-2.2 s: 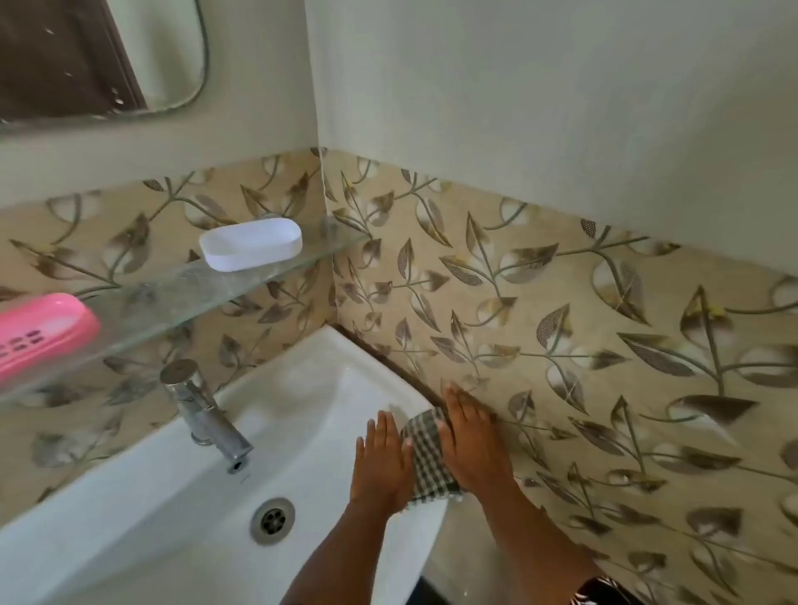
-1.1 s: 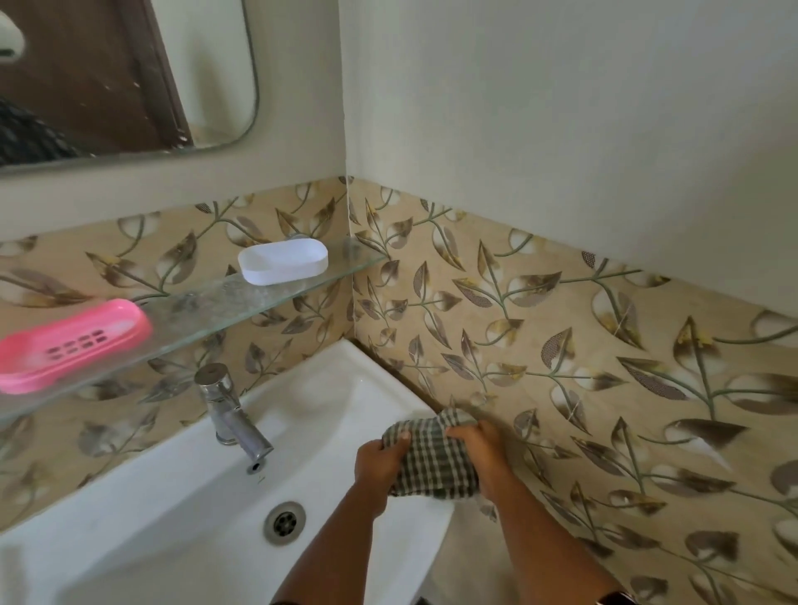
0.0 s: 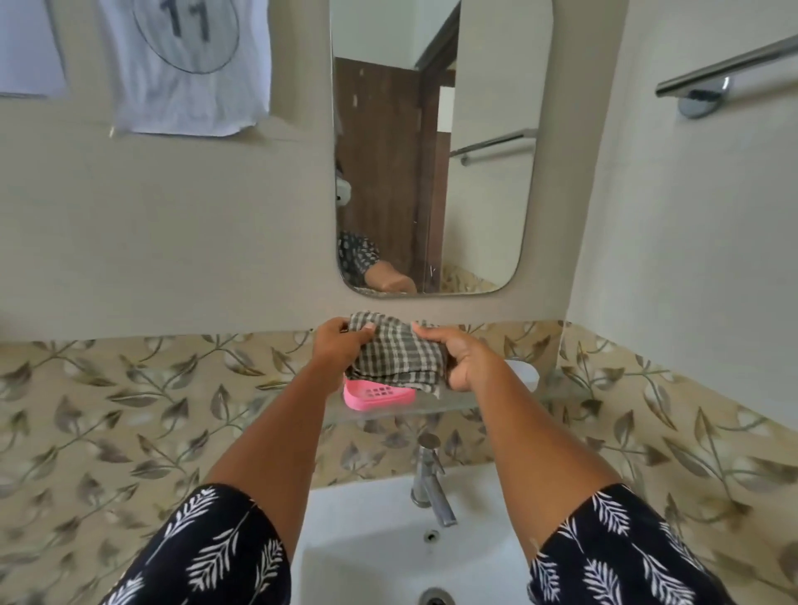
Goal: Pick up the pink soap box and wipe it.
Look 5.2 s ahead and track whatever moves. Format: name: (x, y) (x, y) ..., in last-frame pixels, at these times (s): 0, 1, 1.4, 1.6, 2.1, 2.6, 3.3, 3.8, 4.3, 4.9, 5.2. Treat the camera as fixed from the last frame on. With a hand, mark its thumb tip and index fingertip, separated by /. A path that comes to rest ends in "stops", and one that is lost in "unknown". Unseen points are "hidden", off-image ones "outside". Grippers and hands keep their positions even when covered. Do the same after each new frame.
checkered rag: (397, 353) (375, 388) (381, 373) (382, 370) (380, 370) (373, 372) (456, 345) (414, 356) (424, 380) (402, 373) (405, 375)
left hand: (374, 326)/(367, 330) (361, 379)/(349, 374) (348, 375)/(347, 378) (336, 382)/(356, 371) (356, 401)/(348, 362) (366, 409)/(350, 372) (371, 410)/(358, 372) (372, 411)/(354, 368) (373, 409)/(358, 366) (374, 409)/(365, 378) (379, 405)/(364, 384)
right hand: (406, 336)/(405, 346) (389, 360)/(403, 337) (353, 411)/(358, 379) (367, 381)/(376, 391) (343, 403)/(355, 393) (373, 359)/(369, 374) (492, 300)/(471, 320) (418, 339)/(405, 360) (367, 360)/(372, 384) (360, 369)/(360, 389) (359, 373)/(360, 377)

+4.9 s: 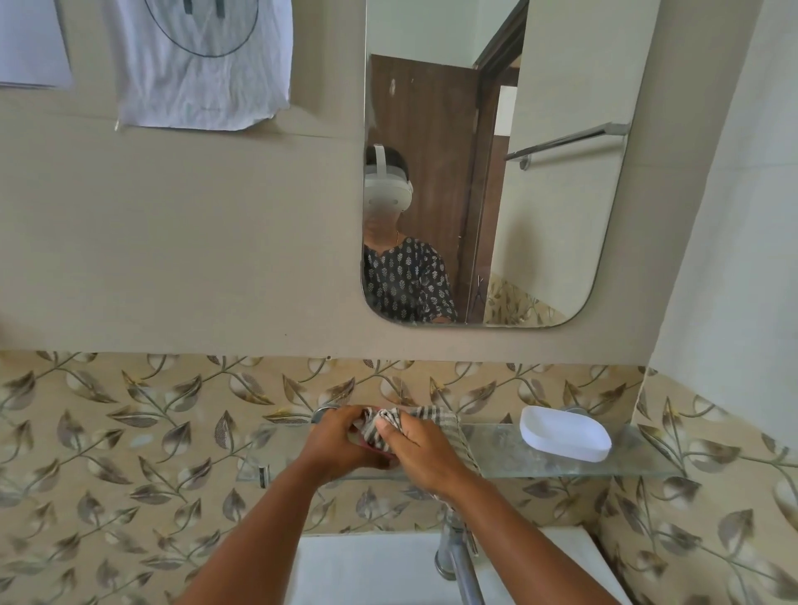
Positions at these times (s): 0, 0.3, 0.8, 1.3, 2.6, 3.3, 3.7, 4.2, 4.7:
checkered rag: (430, 424) (434, 427) (429, 423) (412, 434) (422, 427) (432, 421) (434, 422) (404, 420) (460, 368)
pink soap box: hidden hidden hidden (382, 421) (386, 422) hidden hidden (397, 438) (405, 431)
left hand: (393, 464)/(386, 423) (399, 462)/(384, 430) (395, 459)/(382, 434) (396, 461)/(386, 421) (397, 459)/(385, 420) (393, 454)/(381, 430) (392, 452)/(384, 422) (399, 461)/(381, 416) (397, 459)/(381, 406)
right hand: (378, 416)/(377, 438) (376, 421)/(379, 422) (373, 438)/(381, 420) (394, 466)/(393, 440) (410, 460)/(396, 446) (387, 438)/(377, 428) (390, 450)/(377, 437) (401, 410)/(390, 409) (461, 352)/(455, 357)

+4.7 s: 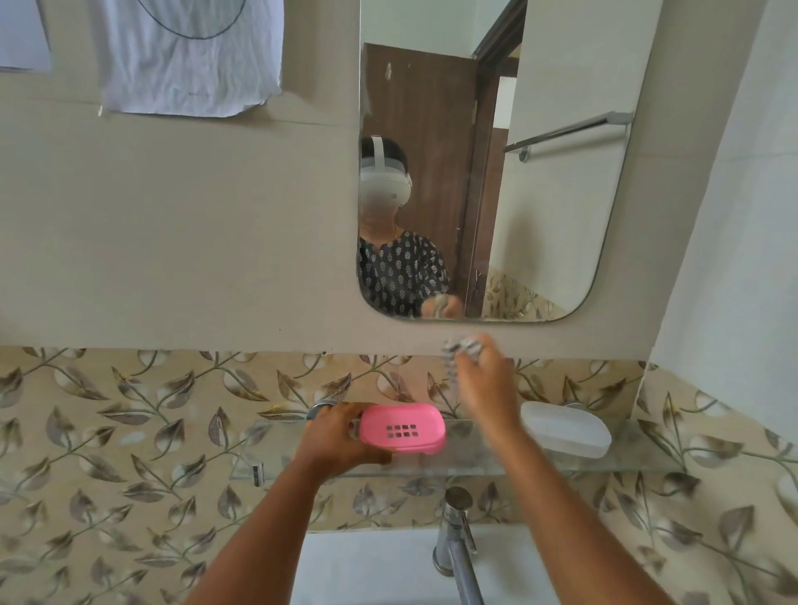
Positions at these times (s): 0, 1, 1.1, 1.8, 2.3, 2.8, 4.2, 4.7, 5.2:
checkered rag: (458, 364) (456, 429) (456, 429) (443, 425) (449, 427) (436, 427) (455, 433) (460, 429) (428, 416)
pink soap box: (401, 428) (384, 427) (381, 426) (378, 429) (376, 431) hidden (382, 427) (384, 425) (393, 426)
left hand: (394, 457)/(378, 403) (398, 457)/(380, 409) (398, 458)/(379, 409) (384, 448)/(376, 420) (397, 458)/(378, 411) (397, 456)/(382, 421) (398, 456)/(374, 412) (399, 453)/(377, 407) (397, 454)/(375, 401)
right hand: (459, 348)/(453, 353) (395, 423)/(404, 406) (392, 426)/(398, 408) (377, 423)/(379, 409) (379, 428)/(378, 409) (384, 430)/(373, 419) (396, 427)/(407, 406) (394, 429)/(409, 401) (401, 445)/(414, 405)

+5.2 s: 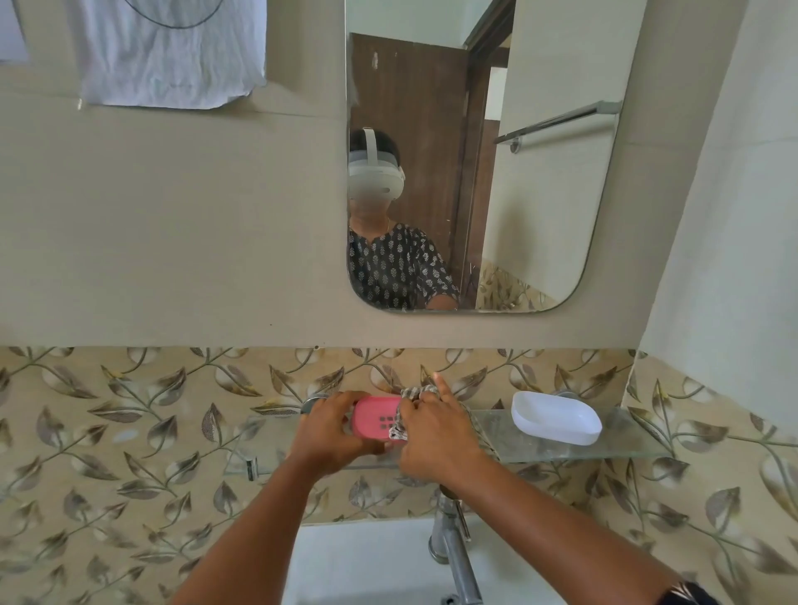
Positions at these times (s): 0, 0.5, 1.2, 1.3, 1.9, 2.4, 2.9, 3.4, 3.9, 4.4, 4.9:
checkered rag: (421, 407) (443, 450) (436, 425) (471, 405) (460, 386) (472, 432) (465, 463) (412, 435) (385, 494) (402, 424) (394, 471)
right hand: (395, 436)/(408, 397) (421, 422)/(425, 427) (438, 389)/(428, 385) (481, 376)/(470, 373) (457, 389)/(450, 376) (425, 421)/(416, 418) (409, 433)/(405, 430) (420, 434)/(415, 428) (388, 436)/(377, 433) (411, 418)/(408, 421) (372, 429)/(359, 411)

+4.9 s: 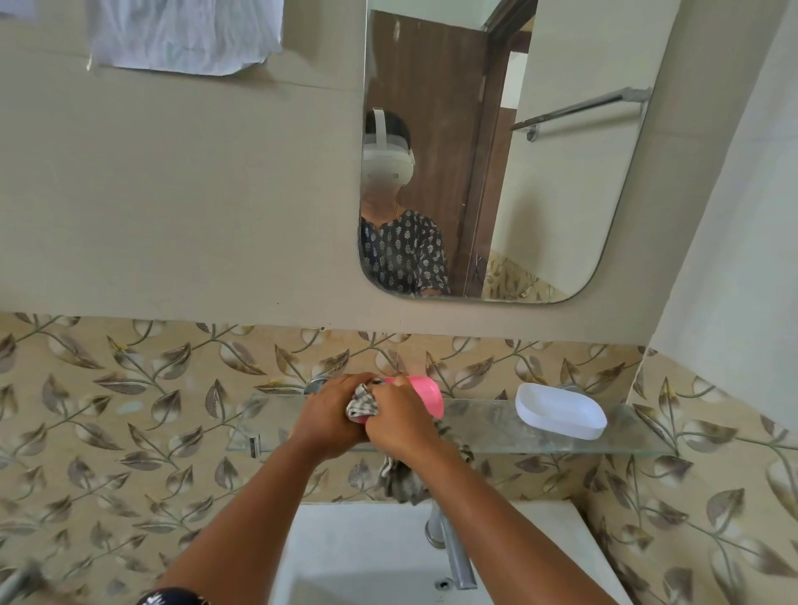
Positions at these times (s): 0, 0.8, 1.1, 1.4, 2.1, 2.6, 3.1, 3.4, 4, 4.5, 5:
checkered rag: (397, 455) (458, 421) (489, 436) (476, 438) (471, 444) (481, 438) (489, 438) (486, 436) (494, 446) (418, 405) (369, 423)
pink soap box: (405, 397) (398, 394) (399, 391) (401, 392) (403, 387) (411, 371) (414, 373) (413, 372) (408, 365) (404, 366) (401, 364)
left hand: (387, 428)/(379, 378) (398, 418)/(374, 371) (395, 415)/(374, 372) (397, 419)/(372, 378) (396, 397)/(374, 381) (375, 371)/(373, 366) (374, 380)/(383, 364) (371, 383)/(382, 372) stops
right hand: (376, 412)/(363, 394) (455, 380)/(451, 369) (463, 398)/(461, 363) (450, 406)/(440, 360) (441, 391)/(434, 368) (441, 379)/(461, 398) (444, 381)/(462, 391) (440, 376)/(463, 389) (478, 384)/(508, 379) (419, 398)/(418, 391) (379, 416)/(369, 395)

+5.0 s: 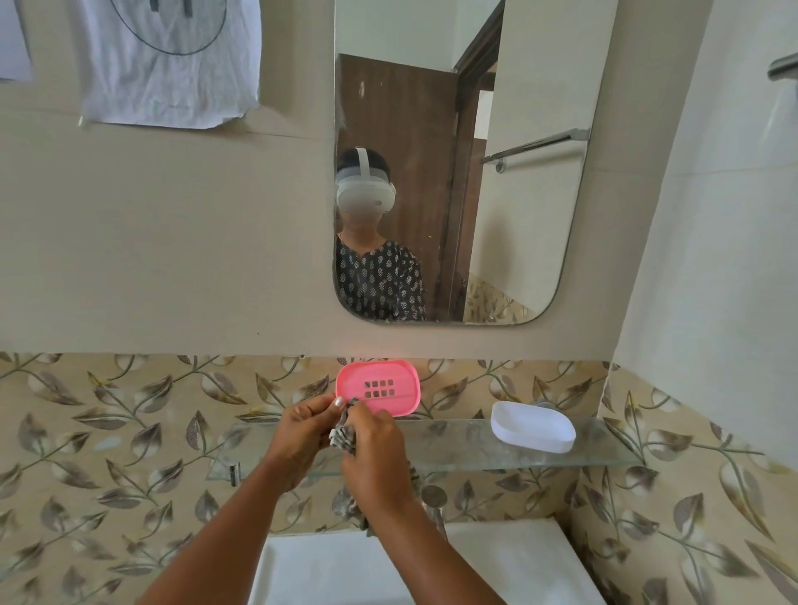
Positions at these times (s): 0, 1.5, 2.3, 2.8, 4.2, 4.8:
checkered rag: (347, 447) (396, 420) (386, 424) (377, 425) (364, 445) (363, 442)
right hand: (357, 439)/(346, 419) (403, 404)/(402, 387) (394, 402)/(388, 387) (380, 395)/(374, 377) (363, 426)/(342, 409) (365, 423)/(346, 405)

